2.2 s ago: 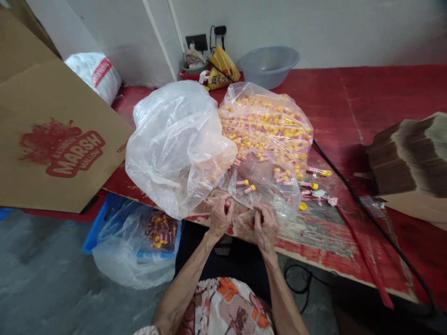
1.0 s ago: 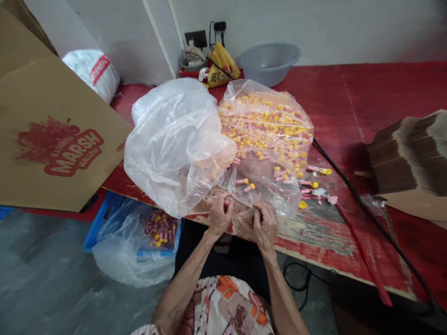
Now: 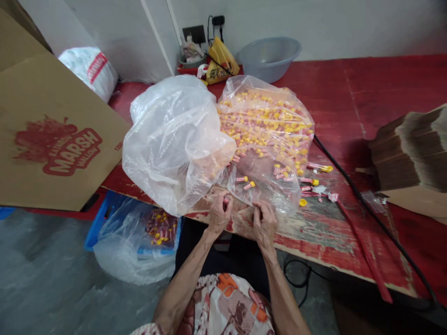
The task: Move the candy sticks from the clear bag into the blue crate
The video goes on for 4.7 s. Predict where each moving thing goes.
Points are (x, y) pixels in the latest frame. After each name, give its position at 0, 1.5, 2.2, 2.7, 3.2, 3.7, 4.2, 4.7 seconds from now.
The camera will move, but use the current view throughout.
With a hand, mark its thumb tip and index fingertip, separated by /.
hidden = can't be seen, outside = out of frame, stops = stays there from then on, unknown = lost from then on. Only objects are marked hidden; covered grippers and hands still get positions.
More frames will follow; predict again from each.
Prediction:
left hand: (229, 199)/(230, 193) (224, 192)/(221, 189) (227, 194)/(226, 192) (227, 197)/(228, 196) unknown
right hand: (258, 208)/(250, 204) (261, 210)/(253, 206) (257, 208)/(249, 204) (256, 208)/(249, 203) (258, 192)/(253, 181) (250, 190)/(244, 182) (245, 192)/(244, 188) (239, 192)/(239, 187)

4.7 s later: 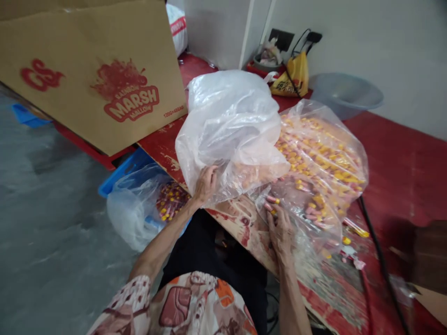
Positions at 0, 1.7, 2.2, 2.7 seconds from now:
pink candy stick with yellow cap: (270, 207) (270, 207) (263, 210) (255, 219)
left hand: (213, 173)/(217, 168) (258, 207)/(258, 202) (255, 210)/(249, 207) (246, 215)/(243, 214)
right hand: (268, 211)/(266, 205) (290, 203)/(286, 202) unknown

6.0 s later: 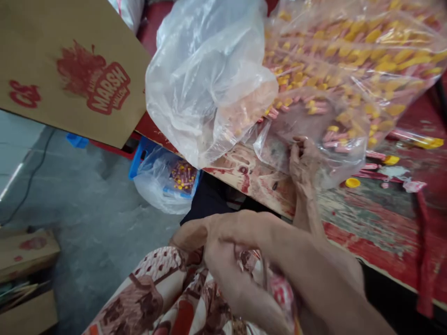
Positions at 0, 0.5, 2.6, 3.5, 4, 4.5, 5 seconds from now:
translucent white plastic bag: (210, 79) (210, 79) (207, 89) (203, 89) (201, 89) (202, 87) (201, 83)
clear bag of candy sticks: (346, 70) (346, 70) (346, 70) (346, 70) (333, 68) (339, 60) (333, 65)
pink candy stick with yellow cap: (269, 173) (287, 202) hidden hidden hidden hidden hidden
right hand: (296, 146)/(290, 139) (304, 141)/(297, 135) (288, 145)/(283, 149) (290, 146)/(283, 147) (273, 119)/(273, 111) (261, 119)/(260, 115) (293, 134)/(296, 124)

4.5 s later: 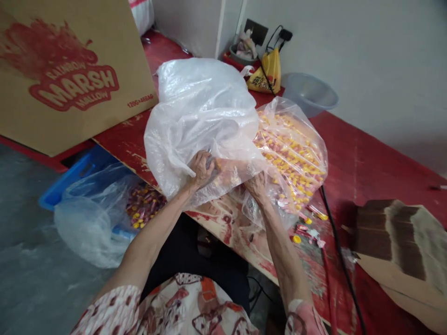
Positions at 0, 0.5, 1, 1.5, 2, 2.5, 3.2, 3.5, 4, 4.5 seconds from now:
pink candy stick with yellow cap: hidden hidden hidden hidden (268, 202) (239, 207) (227, 205) (222, 205) (229, 209) hidden
left hand: (212, 160)/(212, 157) (214, 160)/(214, 154) (209, 166)/(207, 160) (206, 172)/(207, 165) (222, 200)/(224, 192) (224, 209)/(224, 201) (227, 205)/(224, 205) (225, 202)/(221, 200) (233, 207)/(231, 208) (234, 207)/(233, 199)
right hand: (243, 174)/(242, 170) (269, 197)/(269, 189) (256, 199)/(250, 195) (251, 205)/(247, 197) (267, 202)/(264, 206) (238, 207)/(241, 213) (266, 219)/(259, 212) (246, 193)/(241, 186) (243, 193)/(241, 186) (240, 192)/(238, 188)

